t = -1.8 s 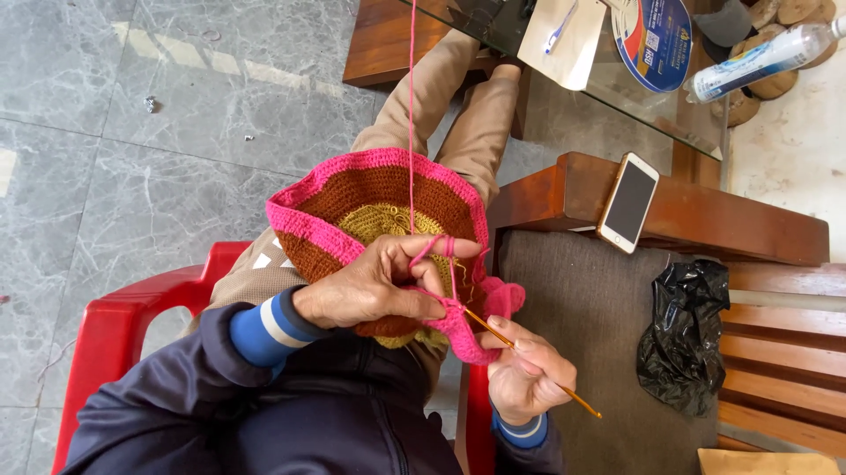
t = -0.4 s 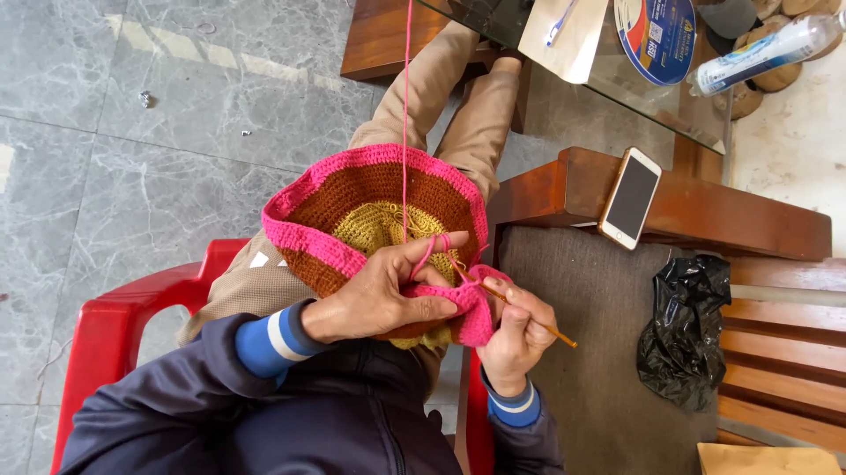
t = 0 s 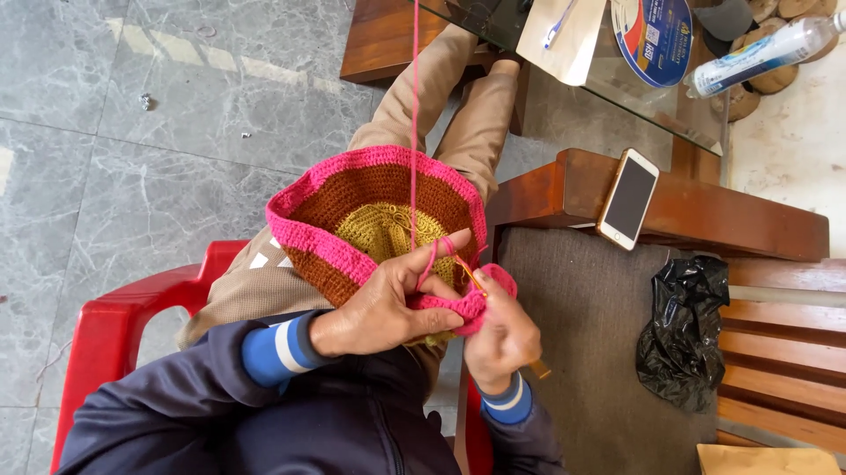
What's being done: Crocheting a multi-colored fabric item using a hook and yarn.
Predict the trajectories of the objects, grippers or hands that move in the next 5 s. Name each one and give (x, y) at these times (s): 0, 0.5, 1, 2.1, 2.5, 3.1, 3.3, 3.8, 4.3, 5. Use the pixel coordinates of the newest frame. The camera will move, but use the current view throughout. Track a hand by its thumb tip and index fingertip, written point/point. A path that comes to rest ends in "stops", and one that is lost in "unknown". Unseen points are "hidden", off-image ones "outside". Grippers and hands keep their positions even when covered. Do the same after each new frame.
gold crochet hook: (500, 311) (487, 318) (514, 293) (527, 346) (492, 331) (507, 341) (526, 355) (475, 325) (510, 365) (498, 320)
pink yarn strand: (414, 145) (405, 146) (393, 146) (393, 145) (411, 147) (409, 149) (407, 148) (415, 147) (407, 149) (389, 146)
left hand: (465, 330)/(473, 232) (464, 327)/(466, 234) (444, 314)/(467, 256) (445, 294)/(436, 292) (460, 306)/(437, 201) (444, 312)/(453, 218) (441, 310)/(466, 249) (465, 334)/(469, 233) (451, 319)/(477, 250) (449, 308)/(424, 311)
right hand: (493, 298)/(478, 284) (473, 299)/(474, 286) (536, 288)/(516, 288) (529, 335)/(521, 334) (498, 323)/(489, 317) (509, 353)/(501, 329) (538, 352)/(529, 343) (455, 329)/(463, 318) (514, 360)/(506, 345) (488, 325)/(470, 298)

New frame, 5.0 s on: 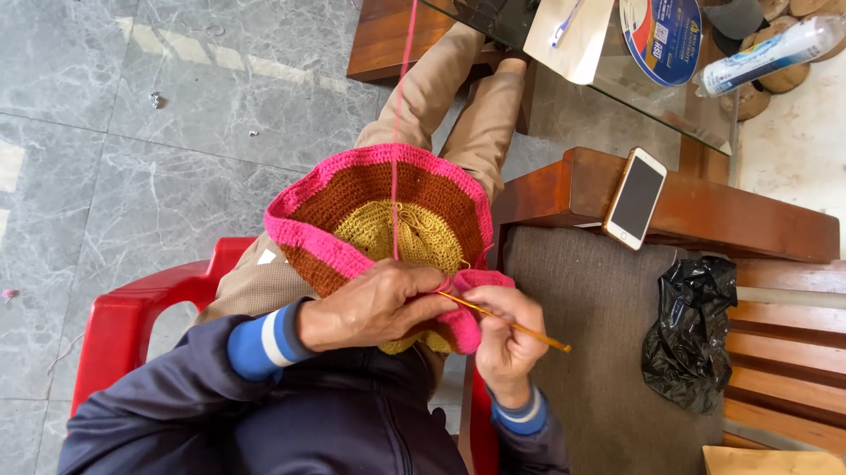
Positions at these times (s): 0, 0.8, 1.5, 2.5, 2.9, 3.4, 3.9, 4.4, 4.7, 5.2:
pink, brown and yellow crocheted piece: (386, 232) (427, 190) (391, 213) stops
gold crochet hook: (504, 319) (516, 291) (495, 291) (496, 312) (466, 331) (493, 324) (469, 308) (501, 330) (506, 333) (474, 320)
pink yarn strand: (395, 145) (348, 108) (389, 136) (382, 149) (413, 143) (388, 145) (395, 141) (373, 144) (385, 143) (396, 143)
left hand: (454, 307)/(429, 309) (446, 299)/(392, 306) (433, 295)/(449, 232) (428, 294)/(443, 254) (443, 304)/(451, 256) (438, 306)/(452, 242) (441, 292)/(411, 202) (431, 300)/(417, 200) (427, 300)/(429, 207) (442, 306)/(424, 212)
right hand: (493, 324)/(475, 297) (611, 288)/(581, 275) (458, 279)/(457, 269) (464, 298)/(450, 287) (445, 306)/(443, 303) (472, 310)/(468, 302) (457, 308)/(458, 287) (497, 329)/(498, 318) (502, 337)/(499, 324) (467, 316)/(461, 303)

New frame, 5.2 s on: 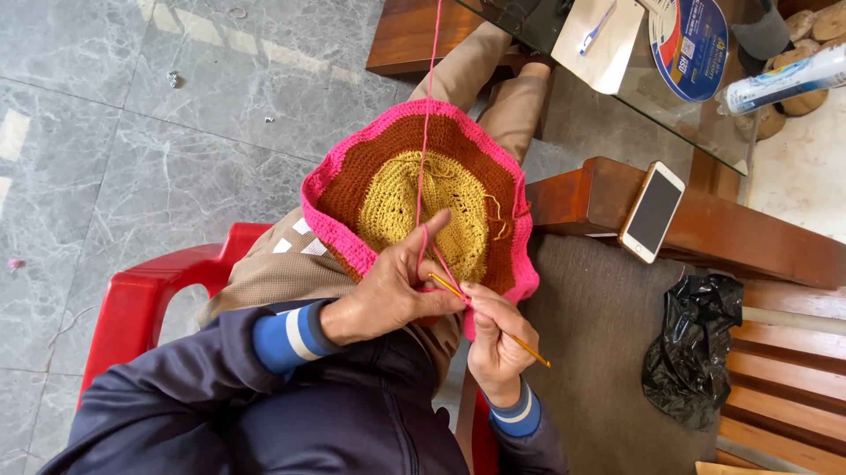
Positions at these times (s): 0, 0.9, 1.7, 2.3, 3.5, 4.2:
gold crochet hook: (490, 321) (509, 338) (520, 347) (511, 330) (535, 316) (516, 339)
pink yarn strand: (424, 139) (410, 136) (415, 136) (430, 136) (373, 141) (434, 141)
left hand: (460, 304)/(446, 209) (445, 307)/(461, 214) (436, 316)/(479, 252) (478, 305)/(467, 210) (434, 247)/(405, 256) (465, 317)/(478, 235)
right hand: (484, 316)/(477, 303) (509, 336)/(505, 323) (517, 355)/(514, 336) (506, 327)/(501, 309) (544, 312)/(520, 309) (509, 353)/(509, 319)

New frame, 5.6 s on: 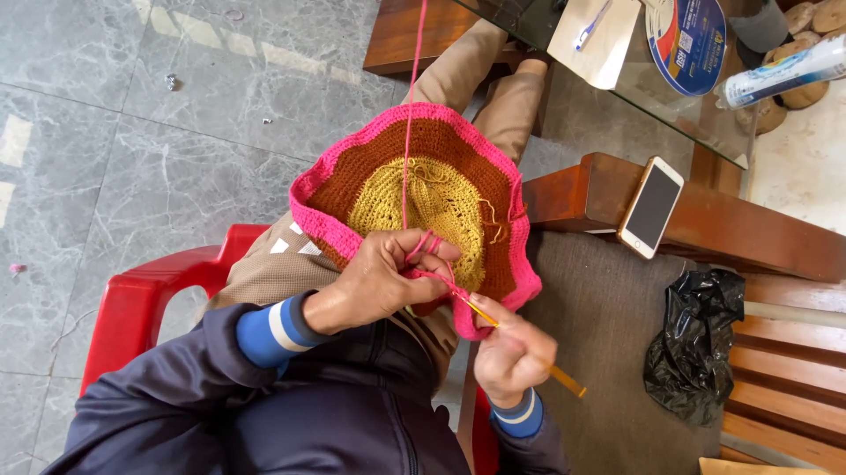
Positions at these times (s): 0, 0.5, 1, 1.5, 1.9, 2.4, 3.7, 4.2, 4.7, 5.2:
gold crochet hook: (520, 340) (527, 349) (509, 355) (489, 337) (484, 331) (528, 336) (492, 332) (513, 331) (518, 336) (511, 342)
pink yarn strand: (407, 139) (422, 140) (430, 140) (439, 141) (441, 139) (414, 138) (435, 141) stops
left hand: (449, 283)/(458, 258) (450, 290)/(428, 304) (466, 312)/(478, 245) (462, 315)/(477, 241) (464, 306)/(471, 242) (449, 298)/(462, 276) (471, 313)/(454, 212) (458, 320)/(456, 210) (452, 319)/(474, 230) (456, 327)/(475, 225)
right hand: (518, 330)/(516, 324) (520, 345)/(517, 331) (503, 349)/(497, 332) (478, 333)/(479, 323) (477, 319)/(475, 319) (528, 327)/(520, 325) (476, 317)/(479, 301) (512, 336)/(498, 315) (513, 336)/(487, 309) (507, 344)/(499, 333)

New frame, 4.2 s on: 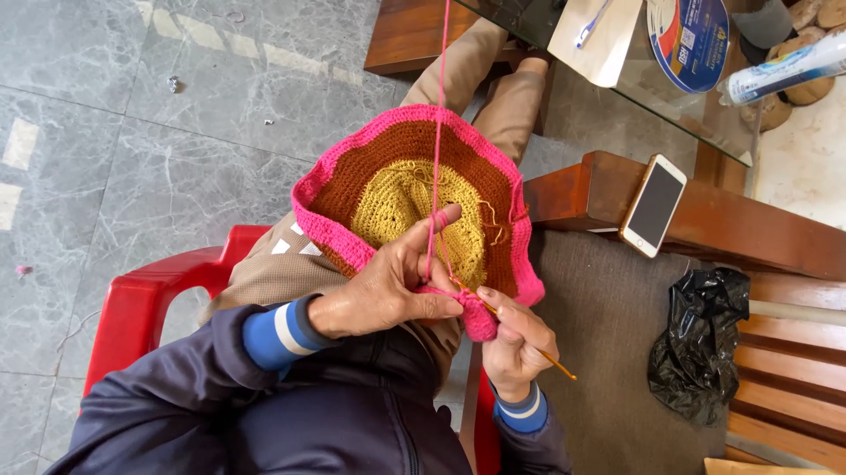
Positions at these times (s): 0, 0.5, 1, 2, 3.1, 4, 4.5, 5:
gold crochet hook: (514, 329) (520, 334) (512, 340) (529, 338) (533, 319) (524, 340) (517, 304) (504, 237)
pink yarn strand: (438, 139) (434, 139) (437, 136) (438, 133) (426, 135) (433, 135) (425, 135) (397, 130)
left hand: (459, 319)/(456, 208) (453, 317)/(475, 228) (457, 325)/(475, 223) (467, 319)/(475, 223) (462, 303)/(480, 240) (444, 310)/(475, 255) (464, 304)/(464, 297) (437, 235)/(432, 255)
right hand: (513, 334)/(499, 313) (515, 334)/(489, 307) (509, 343)/(500, 331) (526, 341)/(523, 328) (532, 315)/(517, 314) (522, 341)/(514, 329) (518, 300)/(499, 291) (530, 267)/(527, 253)

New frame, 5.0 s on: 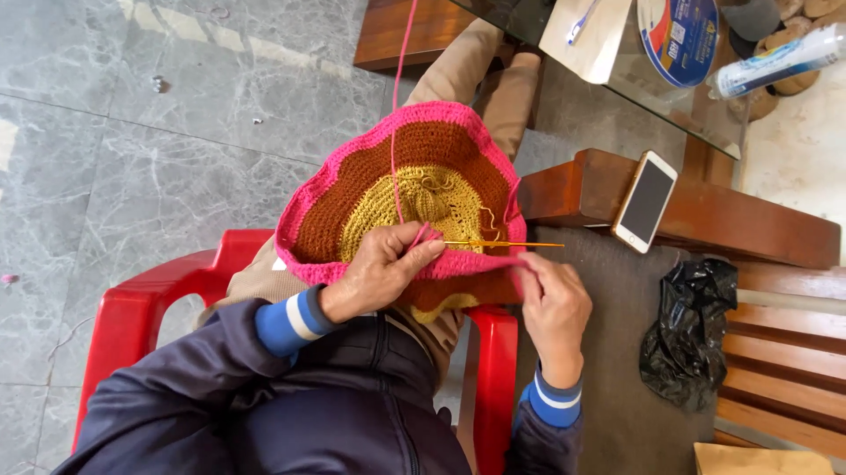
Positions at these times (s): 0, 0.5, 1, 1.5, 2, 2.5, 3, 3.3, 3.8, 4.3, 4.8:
pink, brown and yellow crocheted piece: (407, 208) (414, 210) (429, 211) (400, 226) (397, 224) (398, 224) (402, 226) (402, 227) (402, 225) (414, 235) (404, 232)
gold crochet hook: (500, 244) (532, 286) (521, 315) (506, 325) (501, 348) (456, 352) (491, 378) (495, 352) (486, 358) (506, 372) (478, 373)
pink yarn strand: (393, 139) (417, 136) (441, 114) (408, 134) (409, 139) (427, 137) (412, 134) (433, 139) (427, 136) (395, 129) (427, 138)
left hand: (433, 242)/(429, 262) (465, 284)/(484, 230) (458, 313)/(496, 238) (420, 321)/(469, 278) (419, 312)/(469, 277) (443, 317)/(469, 258) (440, 307)/(455, 288) (446, 335)/(454, 310) (446, 326)/(447, 294) (427, 267)/(379, 268) (454, 334)/(438, 189)
right hand: (525, 272)/(522, 258) (499, 271)/(494, 265) (512, 294)/(503, 282) (508, 319)/(492, 309) (485, 329)/(473, 318) (442, 326)/(450, 317) (476, 355)/(481, 343) (478, 329)/(472, 326) (476, 350)/(480, 335) (501, 365)/(499, 355) (479, 363)/(477, 352)

